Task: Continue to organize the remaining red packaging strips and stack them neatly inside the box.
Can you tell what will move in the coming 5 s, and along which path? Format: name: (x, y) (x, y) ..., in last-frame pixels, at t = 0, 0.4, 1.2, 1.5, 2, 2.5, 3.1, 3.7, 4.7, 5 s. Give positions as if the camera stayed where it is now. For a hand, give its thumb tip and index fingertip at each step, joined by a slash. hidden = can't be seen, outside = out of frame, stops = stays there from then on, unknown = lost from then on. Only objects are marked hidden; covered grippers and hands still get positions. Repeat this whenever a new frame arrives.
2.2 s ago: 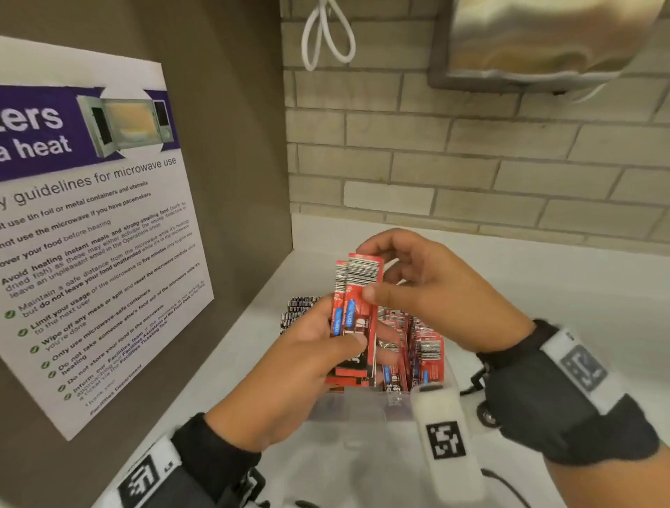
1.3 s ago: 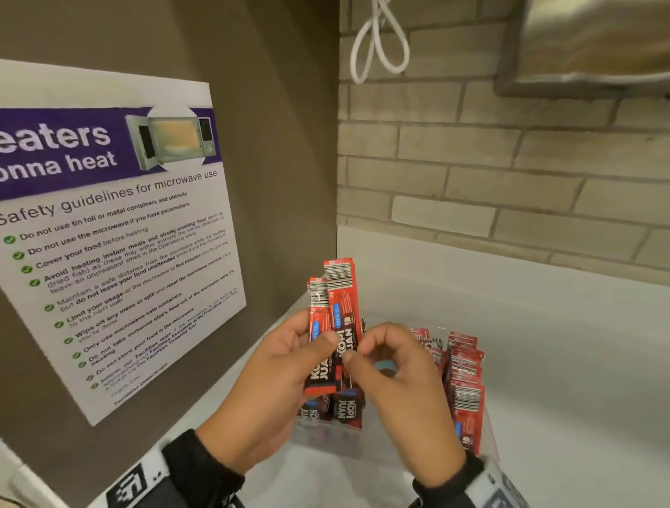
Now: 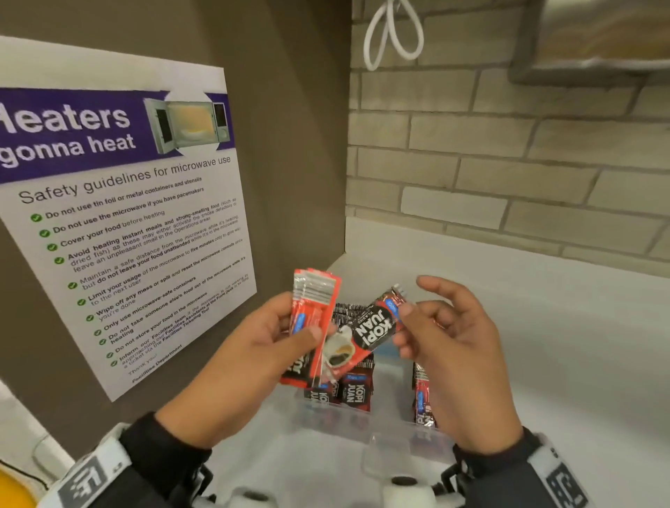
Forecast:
small bunch of red coffee sachets: (309, 327) (262, 319) (288, 322) (307, 318) (295, 294) (269, 309) (262, 317) (284, 316) (377, 352) (350, 382)
red Kopi Juan coffee sachet: (363, 332) (379, 335) (348, 389) hidden hidden hidden hidden hidden hidden hidden
red Kopi Juan coffee sachet: hidden hidden hidden (332, 313) (309, 312) (365, 311) (352, 383) (344, 390) hidden hidden
left hand: (322, 329)/(334, 307) (276, 313)/(288, 297) (301, 339)/(307, 303) (331, 334)/(337, 296) (310, 303)/(328, 279) (280, 303)/(284, 279) (269, 320)/(279, 291) (289, 279)/(309, 276) (274, 335)/(286, 302) (261, 348)/(272, 318)
right hand: (401, 310)/(409, 283) (405, 314)/(407, 310) (361, 347)/(383, 338) (324, 356)/(334, 322) (336, 346)/(324, 334) (415, 306)/(416, 276) (357, 370)/(340, 369) (355, 335)/(356, 345) (396, 319)/(391, 320) (360, 358)/(353, 361)

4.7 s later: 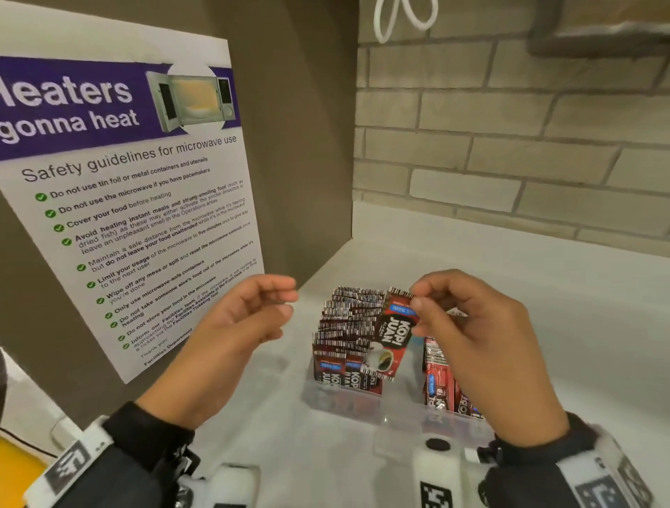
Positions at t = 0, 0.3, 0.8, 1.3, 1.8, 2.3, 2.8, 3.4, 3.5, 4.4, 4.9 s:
small bunch of red coffee sachets: (392, 335) (363, 365) (378, 370) (382, 364) (374, 368) (378, 370) hidden hidden hidden hidden hidden
large bunch of red coffee sachets: (438, 377) (438, 377) (438, 377) (438, 377) (438, 377) (438, 377) (438, 377) (438, 377) (438, 377) (438, 377) (445, 337)
left hand: (286, 318)/(296, 285) (273, 332)/(283, 302) (289, 324)/(300, 303) (316, 302)/(340, 302) (314, 292)/(342, 292) (297, 301)/(332, 296) (306, 298)/(342, 290) (306, 297)/(340, 290) (304, 295)/(337, 288) (437, 347)/(444, 314) (451, 374)/(439, 344)
right hand: (410, 302)/(406, 302) (371, 342)/(366, 344) (366, 333)/(398, 322) (387, 365)/(390, 337) (371, 358)/(370, 344) (387, 359)/(381, 335) (391, 297)/(334, 316) (386, 291)/(332, 308) (390, 291)/(335, 310) (491, 293)/(478, 287) (524, 391)/(529, 363)

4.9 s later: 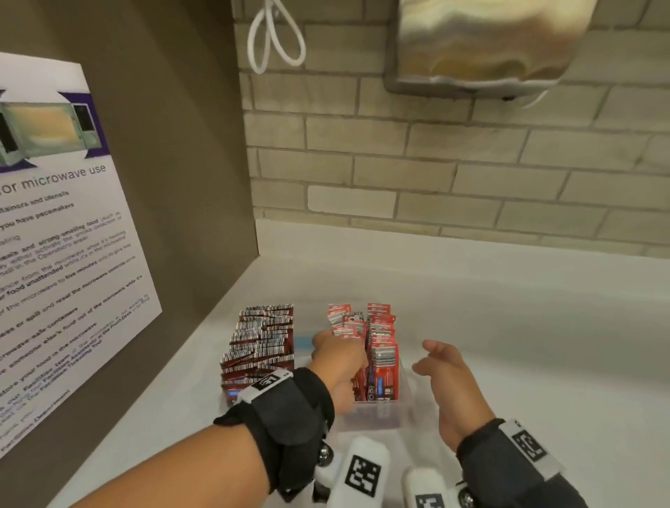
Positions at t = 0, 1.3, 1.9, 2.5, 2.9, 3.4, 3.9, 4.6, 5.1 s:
large bunch of red coffee sachets: (349, 335) (356, 343) (355, 302) (312, 293) (309, 306) (321, 323) (302, 296) (317, 261) (304, 252)
left hand: (358, 367)/(346, 342) (361, 359)/(369, 348) (363, 310)/(359, 289) (333, 301)/(334, 279) (322, 280)/(324, 218) (339, 309)/(342, 264) (310, 259)/(308, 243) (314, 224)/(289, 195) (314, 262)/(328, 264)
right hand: (414, 366)/(416, 342) (416, 374)/(402, 361) (420, 341)/(420, 321) (300, 327)/(299, 288) (309, 340)/(268, 314) (324, 356)/(282, 329) (321, 295)/(286, 309) (321, 287)/(294, 286) (311, 286)/(334, 293)

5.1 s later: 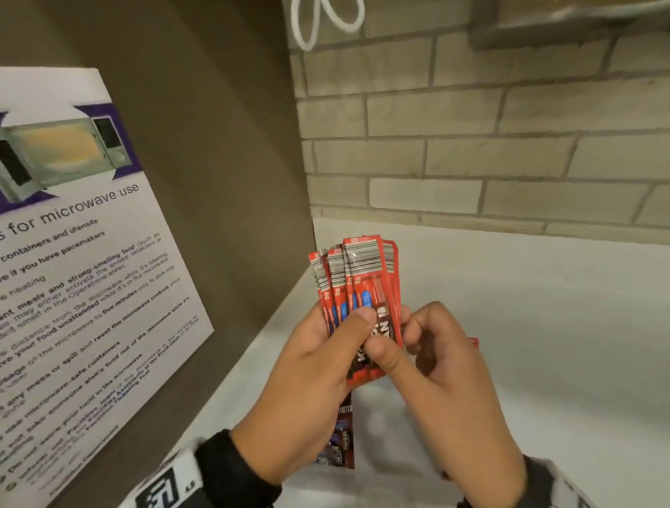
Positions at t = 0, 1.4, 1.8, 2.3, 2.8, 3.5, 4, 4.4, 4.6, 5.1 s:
large bunch of red coffee sachets: (359, 309) (330, 336) (297, 318) (293, 283) (183, 284) (150, 337) (187, 344) (262, 308) (271, 315) (272, 307)
red Kopi Juan coffee sachet: hidden hidden hidden hidden (370, 432) (342, 419) (346, 423) stops
red Kopi Juan coffee sachet: hidden hidden hidden hidden hidden hidden hidden (268, 311) (332, 301) (330, 328)
left hand: (374, 326)/(396, 307) (373, 379)/(365, 324) (338, 334)/(334, 294) (347, 309)/(330, 270) (232, 293)/(225, 254) (195, 341)/(184, 318) (229, 356)/(233, 328) (286, 316)/(306, 277) (301, 314)/(323, 285) (322, 323)/(316, 298)
right hand: (372, 347)/(404, 346) (398, 326)/(406, 252) (403, 364)/(431, 356) (370, 352)/(376, 335) (408, 328)/(409, 323) (374, 348)/(372, 341) (379, 314)/(377, 297) (281, 341)/(305, 316) (334, 322)/(353, 337) (359, 331)/(352, 336)

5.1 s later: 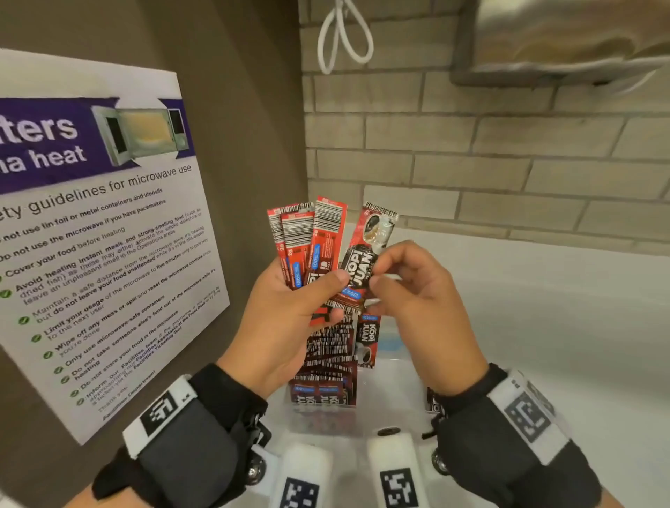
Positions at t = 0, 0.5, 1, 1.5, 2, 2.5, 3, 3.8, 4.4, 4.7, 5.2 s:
large bunch of red coffee sachets: (307, 260) (283, 248) (285, 239) (263, 268) (272, 288) (286, 295) (298, 295) (289, 289) (286, 281) (261, 301) (269, 311)
red Kopi Juan coffee sachet: (363, 258) (338, 263) (380, 279) (368, 335) (368, 336) (368, 336) (368, 336) (368, 336) hidden hidden hidden
red Kopi Juan coffee sachet: hidden hidden hidden hidden hidden hidden (355, 272) (364, 285) (379, 296) (375, 332) (368, 338)
left hand: (345, 272)/(340, 255) (330, 263)/(317, 247) (329, 255)/(316, 245) (296, 265)/(295, 256) (314, 284)/(307, 269) (305, 292)/(314, 273) (335, 292)/(345, 280) (338, 302)/(334, 286) (325, 279)/(322, 283) (295, 293)/(299, 279) (290, 309)/(305, 288)
right hand: (372, 280)/(371, 276) (352, 290)/(379, 283) (388, 249)/(391, 246) (378, 323)/(379, 319) (383, 331)/(387, 301) (381, 294)/(390, 278) (340, 307)/(365, 311) (389, 289)/(397, 271) (391, 272)/(396, 266) (387, 308)/(382, 310) (380, 328)/(385, 304)

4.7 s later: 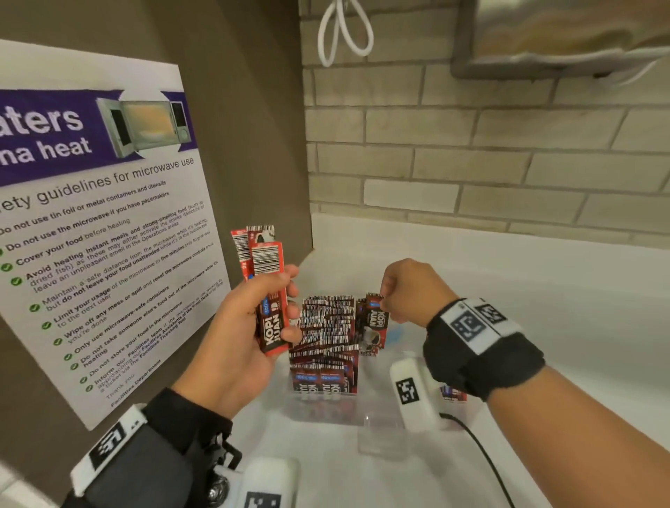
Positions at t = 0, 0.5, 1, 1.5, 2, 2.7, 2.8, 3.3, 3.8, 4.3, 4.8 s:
large bunch of red coffee sachets: (264, 290) (272, 300) (281, 281) (299, 280) (307, 301) (287, 287) (279, 288) (324, 300) (295, 300) (266, 308) (265, 314)
red Kopi Juan coffee sachet: hidden hidden (316, 294) (329, 266) (342, 306) (359, 258) (350, 265) (354, 338) (402, 309) (371, 329) (372, 330)
left hand: (298, 281)/(301, 269) (293, 298)/(307, 278) (318, 277)/(327, 269) (322, 282)/(344, 286) (338, 324)/(340, 321) (291, 266)/(311, 268) (302, 264)/(302, 268) (351, 311)/(356, 309) (294, 274)/(326, 280) (262, 276)/(304, 284) (261, 284)/(301, 292)
right hand: (388, 299)/(383, 300) (381, 319)/(386, 295) (319, 308)/(327, 289) (323, 291)/(325, 271) (357, 286)/(349, 247) (361, 292)/(374, 276) (345, 305)/(363, 284) (351, 294)/(351, 285) (394, 282)/(395, 270) (378, 314)/(374, 306) (379, 318)/(380, 290)

